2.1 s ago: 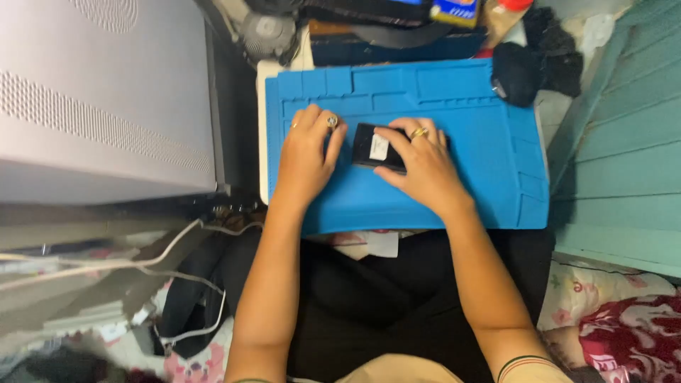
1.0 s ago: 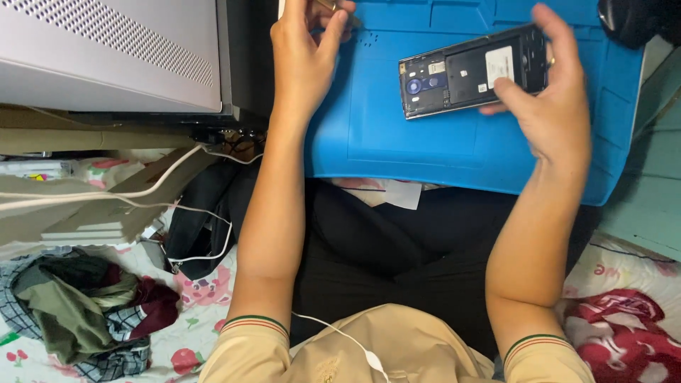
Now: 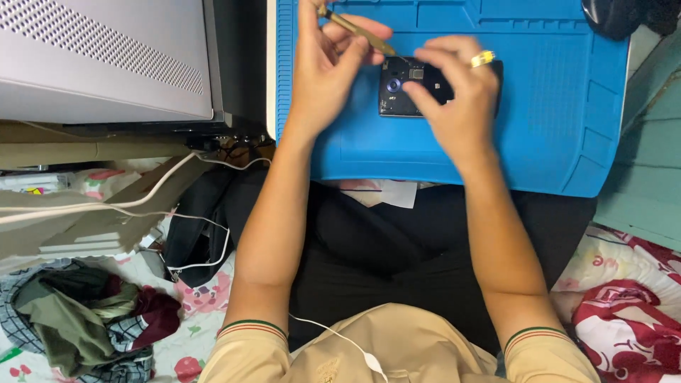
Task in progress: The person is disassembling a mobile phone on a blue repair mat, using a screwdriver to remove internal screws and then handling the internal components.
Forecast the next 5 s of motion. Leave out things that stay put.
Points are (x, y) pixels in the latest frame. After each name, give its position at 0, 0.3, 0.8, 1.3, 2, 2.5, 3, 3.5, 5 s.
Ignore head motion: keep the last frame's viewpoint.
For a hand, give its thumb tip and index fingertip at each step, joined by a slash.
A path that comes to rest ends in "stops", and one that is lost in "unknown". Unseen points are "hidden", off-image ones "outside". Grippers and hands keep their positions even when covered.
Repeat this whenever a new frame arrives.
gold precision screwdriver: (362, 34) (373, 39) (378, 42) (367, 30) (374, 29) (395, 35) stops
left hand: (365, 34)/outside (377, 42)/(363, 11) (383, 45)/(371, 13) (373, 41)/(354, 2) (377, 46)/outside (391, 33)/(419, 1) (395, 33)/outside (388, 35)/outside (393, 41)/outside
right hand: (402, 81)/(415, 54) (411, 70)/(419, 67) (415, 67)/(421, 73) (398, 84)/(415, 50) (382, 103)/(394, 61) (384, 103)/(392, 61) (385, 102)/(394, 62) (385, 102)/(395, 68) (385, 102)/(394, 62)

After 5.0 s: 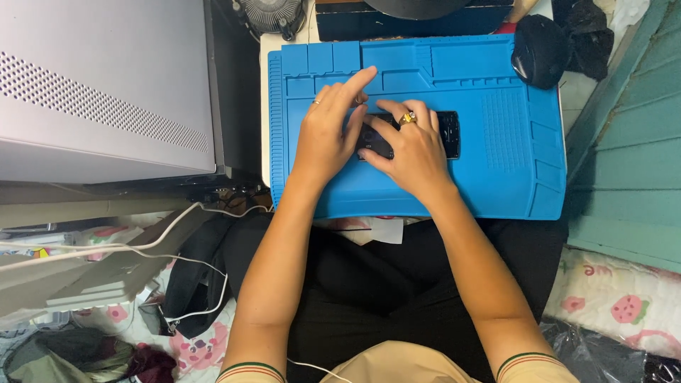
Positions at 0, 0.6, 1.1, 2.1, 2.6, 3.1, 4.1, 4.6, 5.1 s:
gold precision screwdriver: (359, 100) (358, 101) (358, 100) (355, 99) (333, 90) (334, 90) (362, 110) (392, 135) (418, 145)
left hand: (361, 105)/(373, 72) (360, 105)/(372, 73) (360, 105)/(371, 72) (359, 106)/(369, 74) (336, 92)/(321, 56) (338, 92)/(323, 57) (366, 109)/(361, 83) (384, 184)/(395, 167) (363, 382)/outside
right hand: (362, 150)/(366, 119) (362, 151)/(367, 119) (363, 151)/(367, 119) (363, 151)/(368, 121) (361, 149)/(364, 121) (362, 149)/(364, 121) (369, 138)/(375, 118) (394, 123)/(391, 126) (406, 120)/(397, 120)

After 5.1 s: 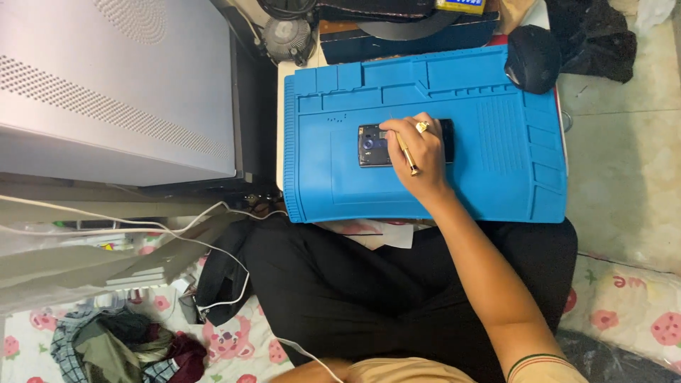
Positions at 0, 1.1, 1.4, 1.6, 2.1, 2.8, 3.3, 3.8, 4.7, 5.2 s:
gold precision screwdriver: (404, 150) (400, 150) (398, 155) (398, 153) (399, 155) (398, 151) (409, 148) (319, 117) stops
left hand: (361, 374)/(357, 377) (462, 381)/(471, 382) outside outside outside (447, 367)/(442, 368) (424, 172)/(406, 138) (319, 110)/(328, 114) stops
right hand: (393, 129)/(384, 128) (387, 132)/(379, 131) (384, 135)/(376, 134) (383, 133)/(377, 135) (382, 134)/(376, 136) (381, 133)/(375, 134) (395, 132)/(400, 134) (378, 136)/(379, 125) (378, 141)/(377, 133) (377, 142)/(377, 133)

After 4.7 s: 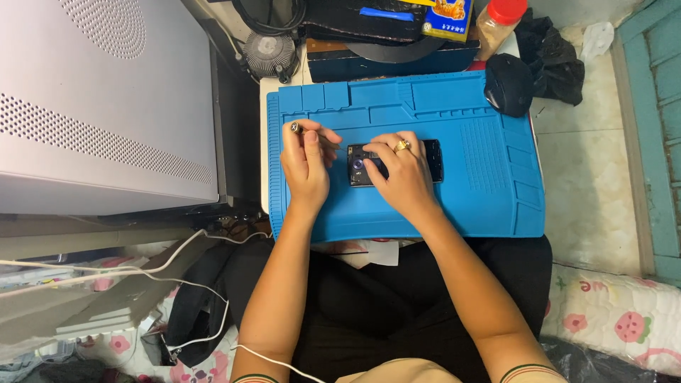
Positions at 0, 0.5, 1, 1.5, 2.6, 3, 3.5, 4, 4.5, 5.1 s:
gold precision screwdriver: (313, 136) (314, 137) (315, 136) (316, 137) (317, 137) (316, 137) (290, 127) (304, 128) (330, 136) (337, 138)
left hand: (308, 131)/(319, 130) (308, 131)/(319, 130) (309, 131)/(320, 130) (310, 131)/(320, 130) (312, 131)/(320, 129) (311, 130)/(319, 129) (294, 122)/(294, 122) (305, 124)/(305, 124) (324, 130)/(322, 124) (334, 132)/(331, 125)

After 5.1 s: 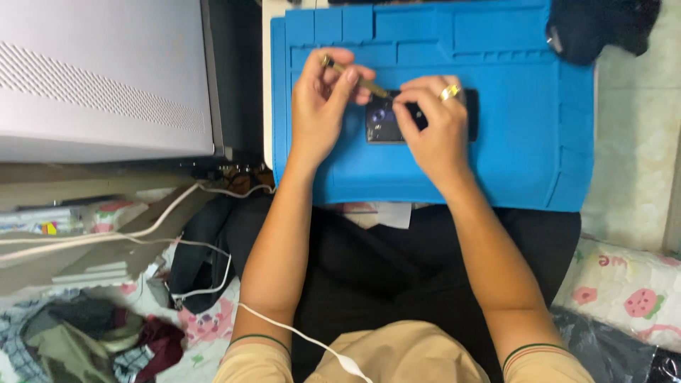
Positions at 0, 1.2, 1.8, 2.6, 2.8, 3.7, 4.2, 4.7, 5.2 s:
gold precision screwdriver: (358, 80) (359, 76) (361, 77) (383, 80) (386, 74) (384, 73) (382, 74) (296, 54) (319, 64)
left hand: (354, 72)/(352, 62) (365, 78)/(348, 57) (372, 81)/(362, 57) (386, 74)/(395, 57) (383, 74)/(396, 59) (376, 77)/(391, 55) (383, 82)/(388, 51) (303, 53)/(282, 38) (320, 60)/(307, 53)

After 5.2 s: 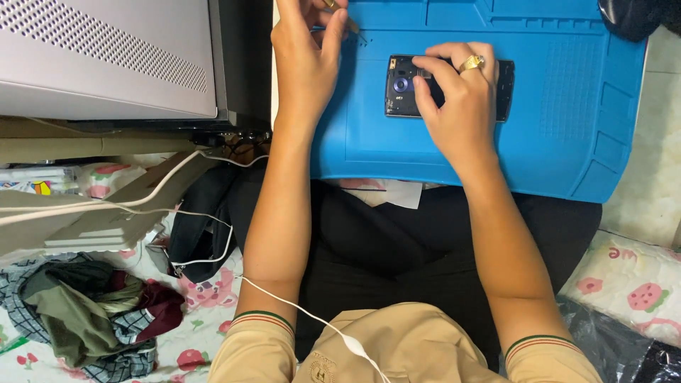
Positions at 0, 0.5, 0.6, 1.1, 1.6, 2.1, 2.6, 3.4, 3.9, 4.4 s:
gold precision screwdriver: (342, 16) (344, 16) (347, 17) (320, 9) (381, 33) (386, 29) (393, 31) (390, 35) (410, 30) (431, 32)
left hand: (343, 11)/outside (343, 10)/outside (340, 8)/outside outside (377, 27)/outside (394, 32)/outside (400, 35)/outside (397, 42)/outside (414, 41)/(401, 15) (428, 45)/(438, 1)
right hand: (419, 72)/(417, 61) (425, 69)/(421, 56) (425, 68)/(422, 55) (432, 64)/(428, 53) (407, 74)/(419, 60) (418, 69)/(426, 71) (418, 70)/(428, 72) (416, 98)/(437, 52) (439, 120)/(459, 55) (441, 119)/(454, 55)

